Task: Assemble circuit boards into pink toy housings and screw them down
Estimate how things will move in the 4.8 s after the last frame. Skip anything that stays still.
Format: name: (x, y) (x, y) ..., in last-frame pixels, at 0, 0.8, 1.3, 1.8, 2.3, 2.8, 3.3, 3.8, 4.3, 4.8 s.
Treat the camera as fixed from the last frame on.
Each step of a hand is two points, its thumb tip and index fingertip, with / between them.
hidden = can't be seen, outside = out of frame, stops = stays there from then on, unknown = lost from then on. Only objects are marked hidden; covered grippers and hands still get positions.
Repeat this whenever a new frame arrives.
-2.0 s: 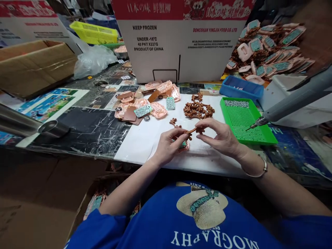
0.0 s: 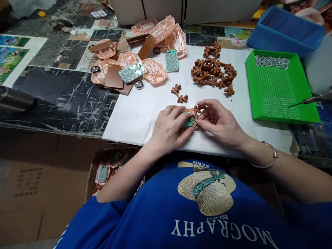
pink toy housing with fitted green board: (189, 121) (189, 120) (190, 121) (113, 172) (109, 178) hidden hidden hidden hidden hidden
brown plastic antler piece: (196, 115) (199, 119) (201, 120) (128, 165) hidden hidden hidden hidden hidden hidden
pink toy housing shell: (163, 29) (163, 29) (163, 29) (163, 29) (163, 29) (163, 29) (164, 27) outside (223, 59) (202, 134)
green circuit board with button pad: (147, 47) (147, 47) (147, 47) (147, 47) (147, 47) (147, 47) (151, 40) (157, 30) (216, 119) (221, 106)
left hand: (193, 127)/(192, 115) (193, 127)/(192, 117) (198, 131)/(193, 115) (117, 182)/(126, 162) (114, 175)/(110, 169) (103, 89)/(104, 84) (167, 41)/(165, 14) outside (222, 78)/(227, 28) (190, 128)/(209, 134)
right hand: (197, 123)/(197, 107) (194, 110)/(199, 108) (195, 110)/(201, 105) (201, 112)/(203, 107) (199, 114)/(200, 110) (197, 114)/(197, 114) (198, 113)/(195, 115) (198, 111)/(196, 108) (211, 131)/(194, 121) (224, 113)/(220, 111)

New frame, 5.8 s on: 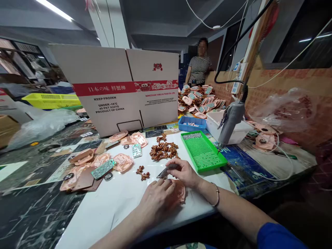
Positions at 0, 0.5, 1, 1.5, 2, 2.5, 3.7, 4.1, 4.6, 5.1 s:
green circuit board with button pad: (165, 172) (166, 173) (158, 174) (158, 174) (157, 173) (158, 174) (156, 171) (155, 170) (155, 172) (150, 178)
left hand: (178, 200)/(175, 190) (165, 180)/(165, 168) (162, 181)/(163, 182) (163, 182)/(165, 182) (164, 181)/(165, 181) (166, 182)/(165, 181) (166, 177)/(162, 177) (165, 175)/(162, 175) (166, 179)/(163, 177) (162, 183)/(160, 183)
right hand: (167, 172)/(166, 167) (167, 174)/(165, 164) (168, 173)/(164, 172) (167, 184)/(165, 182) (171, 180)/(165, 182) (169, 181)/(165, 181) (168, 171)/(164, 173) (167, 171)/(165, 174) (168, 173)/(165, 176) (176, 184)/(170, 184)

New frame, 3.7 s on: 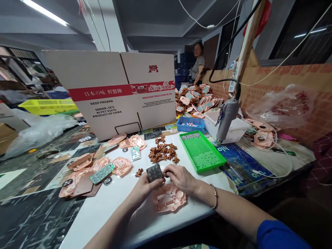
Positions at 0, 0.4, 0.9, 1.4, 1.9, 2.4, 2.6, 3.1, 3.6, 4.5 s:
green circuit board with button pad: (155, 174) (154, 172) (154, 175) (148, 181) (161, 198) (151, 196) (150, 193) (152, 192) (152, 192) (167, 176)
small round black speaker: hidden hidden hidden hidden (182, 203) (179, 194) (172, 186) (174, 191) (173, 191) (171, 191)
left hand: (165, 179)/(161, 179) (164, 177)/(161, 177) (165, 181)/(162, 179) (161, 186)/(159, 185) (172, 200)/(173, 197) (165, 196)/(165, 192) (162, 192)/(164, 189) (163, 191)/(165, 190) (162, 191)/(165, 192) (173, 196)/(160, 166)
right hand: (167, 173)/(163, 175) (166, 173)/(164, 176) (166, 175)/(164, 178) (175, 186)/(169, 186) (188, 210)/(184, 209) (182, 194)/(178, 192) (175, 185)/(173, 186) (175, 189)/(174, 191) (172, 189)/(175, 194) (167, 177)/(172, 174)

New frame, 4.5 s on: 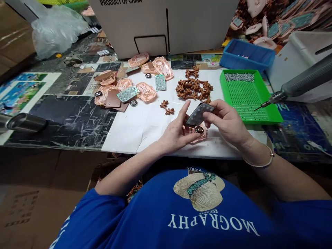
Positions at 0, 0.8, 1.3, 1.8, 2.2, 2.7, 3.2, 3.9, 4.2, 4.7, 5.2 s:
green circuit board with button pad: (200, 114) (216, 120) (217, 118) (213, 123) (210, 120) (210, 118) (210, 117) (206, 119) (201, 119) (199, 120) (199, 122)
left hand: (200, 134)/(192, 101) (200, 136)/(198, 136) (198, 132)/(195, 135) (198, 133)/(195, 136) (200, 136)/(197, 138) (200, 136)/(198, 137) (201, 135)/(197, 137) (203, 136)/(198, 134) (203, 137)/(200, 135) stops
right hand: (201, 114)/(206, 113) (218, 117)/(221, 114) (218, 117)/(222, 112) (214, 122)/(216, 117) (210, 124)/(209, 111) (209, 122)/(210, 106) (208, 122)/(208, 104) (205, 121)/(200, 116) (205, 120)/(194, 105) (200, 120)/(189, 107) (200, 122)/(189, 109)

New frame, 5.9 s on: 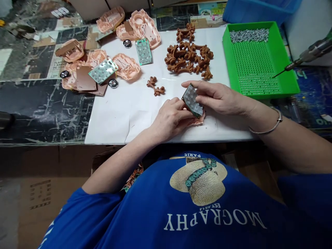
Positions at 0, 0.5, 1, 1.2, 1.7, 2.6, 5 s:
pink toy housing shell: (193, 118) (193, 118) (193, 118) (193, 118) (185, 115) (183, 120) (193, 112)
green circuit board with button pad: (192, 100) (192, 101) (191, 101) (191, 100) (187, 106) (184, 115) (194, 113)
left hand: (198, 121)/(198, 116) (197, 120)/(197, 116) (196, 119)/(197, 115) (195, 122)/(197, 118) (181, 129)/(176, 104) (187, 129)/(173, 92) (195, 124)/(188, 118)
right hand: (194, 101)/(179, 85) (194, 102)/(178, 89) (193, 101)/(179, 88) (192, 100)/(180, 91) (189, 103)/(186, 102) (188, 123)/(180, 110) unknown

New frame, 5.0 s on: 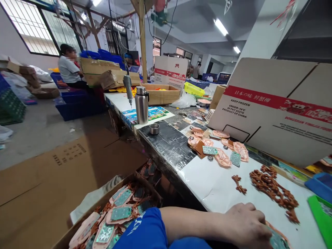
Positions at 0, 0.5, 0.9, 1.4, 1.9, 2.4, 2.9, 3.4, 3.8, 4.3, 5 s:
pink toy housing shell: (275, 238) (276, 239) outside outside outside outside outside outside outside outside outside
green circuit board with button pad: (276, 241) (276, 237) (291, 248) outside outside outside outside outside outside outside outside
left hand: outside/(263, 237) (273, 247)/(263, 240) outside/(276, 247) outside outside outside outside outside outside outside outside

